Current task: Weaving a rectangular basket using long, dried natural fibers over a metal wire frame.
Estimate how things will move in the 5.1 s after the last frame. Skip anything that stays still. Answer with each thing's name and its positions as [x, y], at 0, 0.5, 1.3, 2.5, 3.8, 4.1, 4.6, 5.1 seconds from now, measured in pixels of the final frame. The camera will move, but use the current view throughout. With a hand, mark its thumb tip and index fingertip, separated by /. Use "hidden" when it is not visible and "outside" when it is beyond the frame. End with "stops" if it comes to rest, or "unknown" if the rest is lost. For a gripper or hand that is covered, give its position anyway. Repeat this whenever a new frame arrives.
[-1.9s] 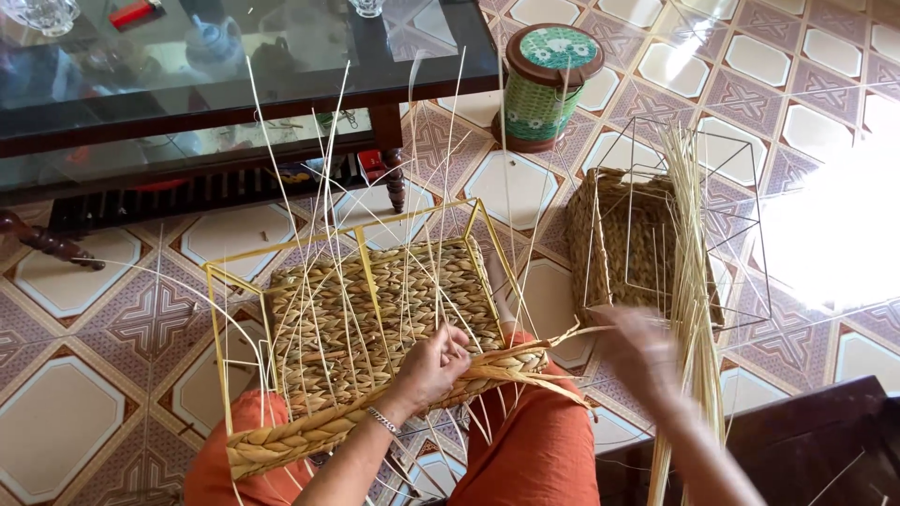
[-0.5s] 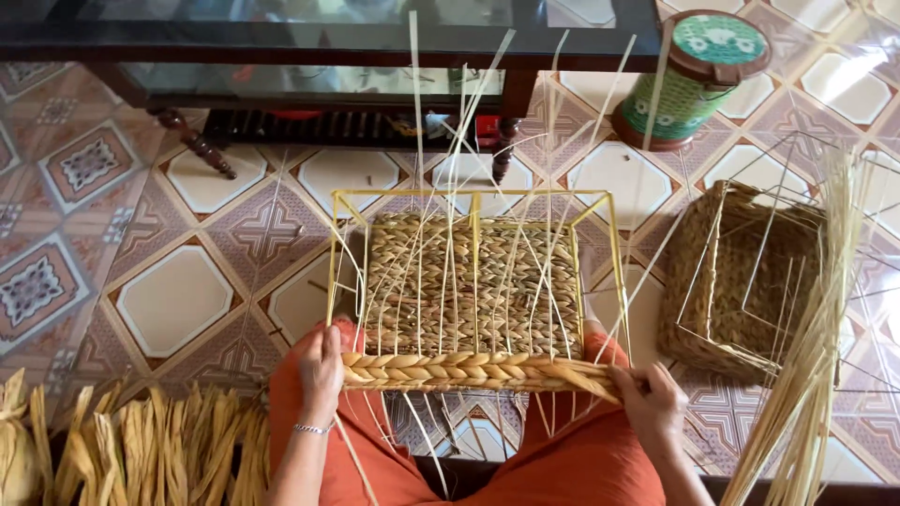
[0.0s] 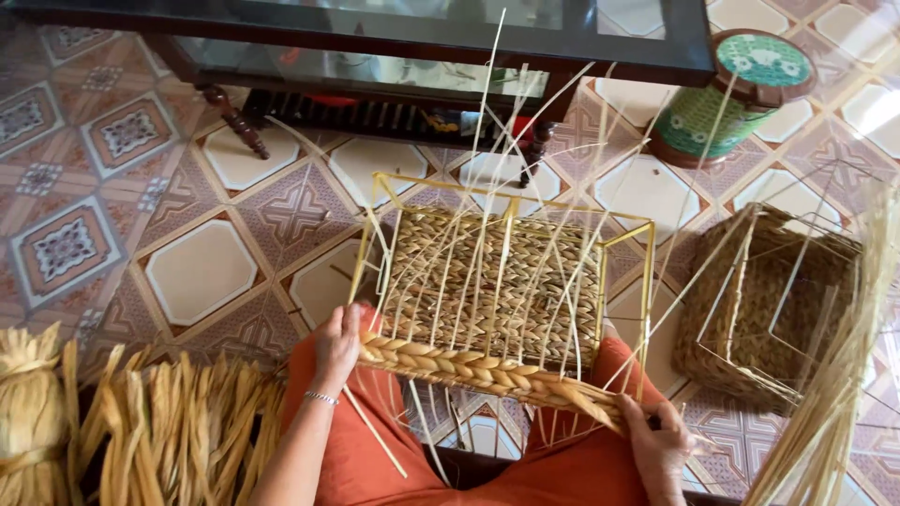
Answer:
rectangular woven basket with yellow wire frame: [495, 298] [491, 297] [494, 300] [502, 299] [505, 289] stops
thick dried fiber strand: hidden hidden [432, 385] [605, 403] [793, 445] [735, 445] [733, 428] [752, 442]
left hand: [353, 308]/[356, 311] [244, 445]/[227, 426] [415, 414]/[410, 406] [591, 408]/[598, 425] [562, 357]/[561, 348] [559, 359]/[565, 363] [563, 353]/[564, 358] [563, 338]/[559, 347]
right hand: [626, 402]/[642, 415] [632, 398]/[640, 406] [571, 409]/[573, 395] [638, 394]/[633, 378] [701, 373]/[693, 365] [590, 368]/[596, 364] [588, 369]/[596, 366] [624, 392]/[622, 379]

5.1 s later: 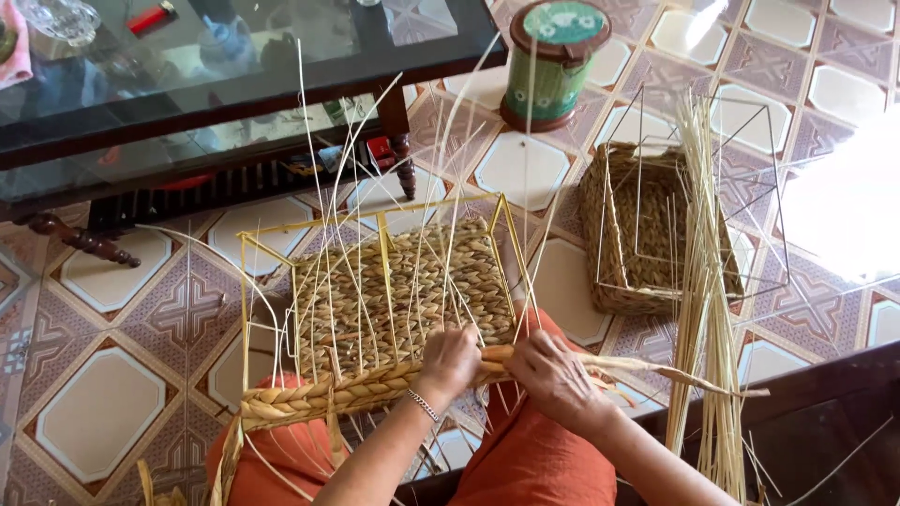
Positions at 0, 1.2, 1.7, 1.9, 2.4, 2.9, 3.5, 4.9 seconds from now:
thick dried fiber strand: [640, 365] [545, 282] [539, 340] [541, 363] [571, 410] [559, 382] [622, 295] [609, 341]
left hand: [471, 337]/[470, 347] [486, 368]/[491, 367] [498, 347]/[495, 341] [485, 349]/[493, 343] [480, 326]/[479, 322] [488, 336]/[495, 341] [501, 372]/[492, 364] [506, 346]/[492, 357]
right hand: [521, 370]/[514, 360] [491, 335]/[485, 325] [530, 343]/[536, 346] [511, 348]/[519, 345] [539, 364]/[527, 345] [541, 394]/[547, 379] [537, 324]/[518, 307] [517, 350]/[532, 340]

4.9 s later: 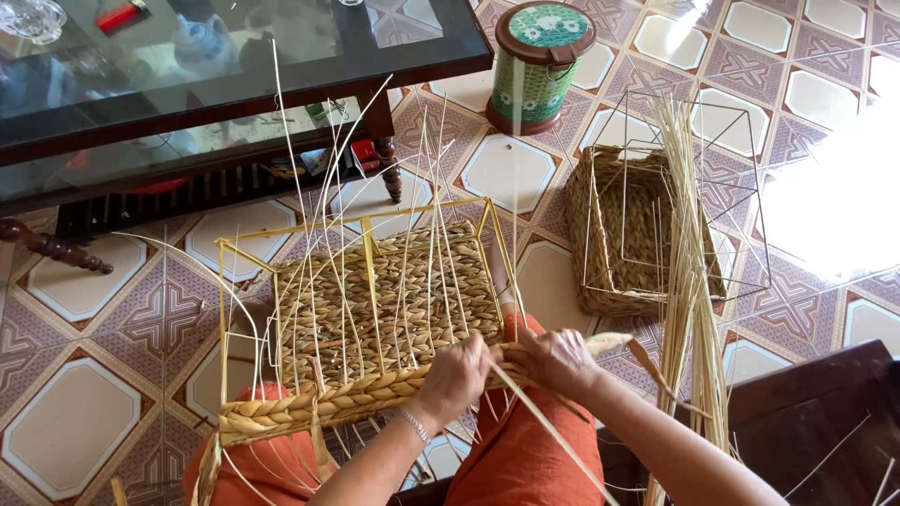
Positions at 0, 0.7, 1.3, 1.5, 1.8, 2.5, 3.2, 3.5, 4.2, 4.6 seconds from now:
thick dried fiber strand: [598, 344] [593, 381] [568, 360] [568, 368] [602, 383] [573, 328] [586, 314] [586, 319] [592, 349] [588, 378]
left hand: [496, 350]/[482, 362] [481, 313]/[474, 326] [484, 328]/[475, 327] [502, 340]/[502, 338] [511, 334]/[507, 338] [509, 367]/[511, 370] [527, 351]/[514, 347] [519, 351]/[515, 349] [514, 364]/[515, 349] [508, 338]/[494, 309]
right hand: [507, 354]/[521, 344] [525, 390]/[532, 367] [536, 345]/[536, 336] [531, 364]/[541, 352] [528, 378]/[537, 372] [516, 329]/[527, 325] [608, 302]/[626, 298] [745, 266]/[756, 265] [525, 348]/[548, 344] [548, 362]/[551, 348]

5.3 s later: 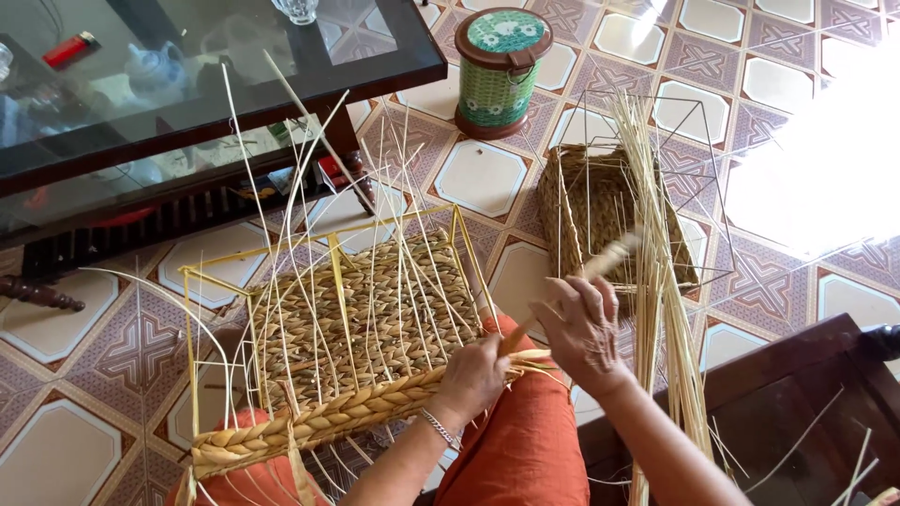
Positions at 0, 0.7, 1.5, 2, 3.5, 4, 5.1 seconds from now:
thick dried fiber strand: [562, 298] [545, 351] [596, 332] [603, 328] [618, 323] stops
bundle of thin pale strips: [648, 288] [648, 288] [648, 288] [653, 333] [625, 313] [619, 312] [679, 324]
single thin pale strip: hidden hidden hidden hidden [586, 268] [567, 250] [549, 322]
left hand: [505, 355]/[501, 356] [495, 356]/[497, 354] [496, 347]/[484, 360] [492, 347]/[478, 356] [598, 316]/[597, 309] [573, 286]/[572, 287] [506, 242]/[503, 240]
right hand: [543, 310]/[535, 298] [511, 316]/[501, 319] [604, 340]/[600, 330] [624, 415]/[630, 423] [596, 427]/[609, 431] [616, 407]/[614, 412] [586, 395]/[583, 381]

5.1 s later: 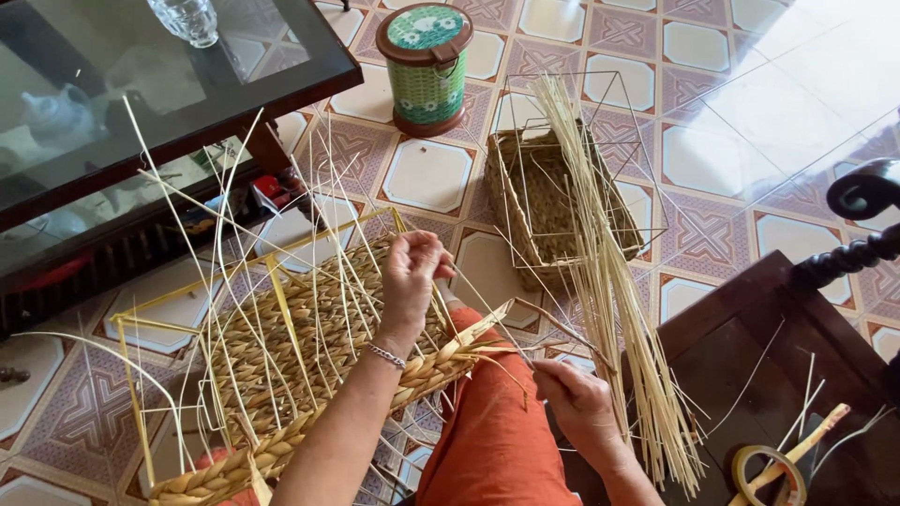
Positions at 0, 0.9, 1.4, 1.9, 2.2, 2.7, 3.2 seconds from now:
thick dried fiber strand: [515, 301] [521, 309] [517, 308] [525, 308] [523, 309] [528, 311] [430, 302]
single thin pale strip: [492, 312] [509, 377] [519, 373] [521, 407] [481, 372] [454, 326] [442, 316]
left hand: [436, 240]/[433, 238] [488, 319]/[478, 339] [476, 375]/[473, 345] [495, 336]/[500, 330] [501, 352]/[519, 296] [487, 337]/[483, 332] [445, 339]/[450, 343]
right hand: [540, 378]/[536, 365] [520, 415]/[516, 401] [520, 377]/[517, 368] [519, 393]/[517, 379] [485, 387]/[481, 378] [481, 394]/[480, 379] [472, 365]/[478, 356]

